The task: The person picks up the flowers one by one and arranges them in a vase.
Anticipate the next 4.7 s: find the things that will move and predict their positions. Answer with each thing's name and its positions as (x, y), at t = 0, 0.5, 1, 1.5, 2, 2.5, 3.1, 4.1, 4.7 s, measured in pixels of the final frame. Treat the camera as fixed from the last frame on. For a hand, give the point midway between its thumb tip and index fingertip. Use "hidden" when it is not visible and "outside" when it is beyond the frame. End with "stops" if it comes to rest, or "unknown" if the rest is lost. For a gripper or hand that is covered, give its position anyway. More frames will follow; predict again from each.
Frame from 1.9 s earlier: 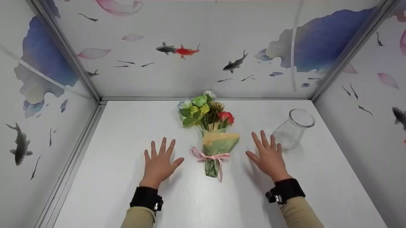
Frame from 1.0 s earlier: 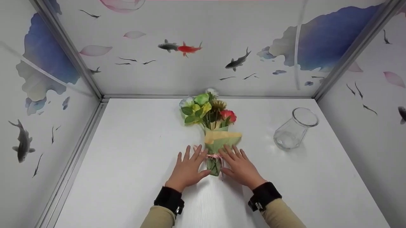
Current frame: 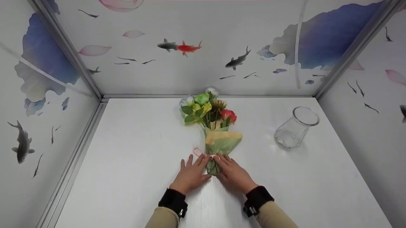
pink ribbon: (212, 156) (209, 158) (208, 160) (206, 162) (205, 164) (204, 164) (205, 164) stops
green and tan wrapping paper: (218, 146) (217, 147) (216, 149) (213, 150) (211, 150) stops
bunch of artificial flowers: (208, 111) (207, 112) (205, 114) (201, 115) (197, 116) stops
left hand: (213, 166) (204, 162) (203, 167) (203, 171) (202, 173) (201, 173) (203, 168) (200, 166) (197, 169)
right hand: (219, 165) (218, 167) (216, 168) (215, 170) (214, 171) (213, 171) (214, 172) (224, 163) (225, 173)

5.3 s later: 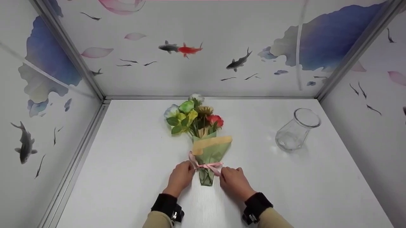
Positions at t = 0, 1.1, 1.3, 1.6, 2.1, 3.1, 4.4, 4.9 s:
left hand: (197, 170) (190, 167) (189, 167) (187, 166) (187, 166) (187, 162) (176, 163) (172, 163)
right hand: (226, 176) (233, 175) (232, 175) (233, 175) (235, 174) (243, 171) (249, 169) (251, 169)

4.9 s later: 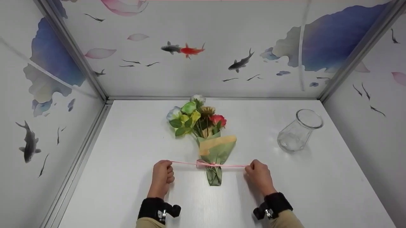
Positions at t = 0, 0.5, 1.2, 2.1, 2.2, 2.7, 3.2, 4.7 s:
left hand: (174, 163) (170, 163) (164, 164) (158, 163) (157, 163) (154, 163) (152, 158) (217, 169)
right hand: (253, 170) (256, 170) (261, 170) (270, 171) (272, 171) (278, 170) (280, 162) (223, 166)

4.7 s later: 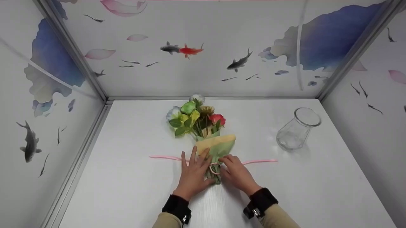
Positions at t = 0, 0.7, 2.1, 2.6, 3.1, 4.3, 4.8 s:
pink ribbon: (213, 164) (212, 163) (213, 161) (215, 161) (221, 161) (232, 166) (231, 166)
right hand: (223, 165) (214, 165) (221, 161) (223, 156) (238, 153) (285, 156) (287, 151)

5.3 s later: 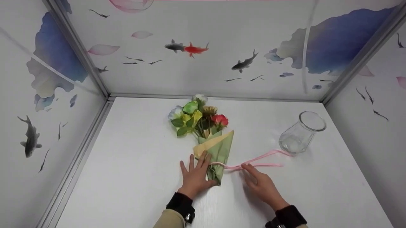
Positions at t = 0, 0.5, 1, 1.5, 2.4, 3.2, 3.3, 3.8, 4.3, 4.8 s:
pink ribbon: (232, 168) (229, 168) (222, 171) (219, 175) (202, 167) (213, 166) stops
right hand: (247, 171) (238, 176) (229, 171) (224, 173) (220, 173) (220, 172) (220, 171) (221, 168) (231, 169) (233, 170)

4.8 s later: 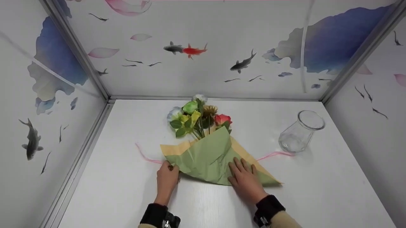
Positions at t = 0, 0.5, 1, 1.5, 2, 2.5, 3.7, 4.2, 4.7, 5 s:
left hand: (179, 168) (178, 168) (176, 161) (176, 157) (210, 157) (197, 169) (178, 191) (172, 204) (176, 182) (189, 187)
right hand: (233, 170) (238, 166) (241, 161) (226, 174) (216, 181) (220, 186) (220, 192) (226, 189) (226, 189) unknown

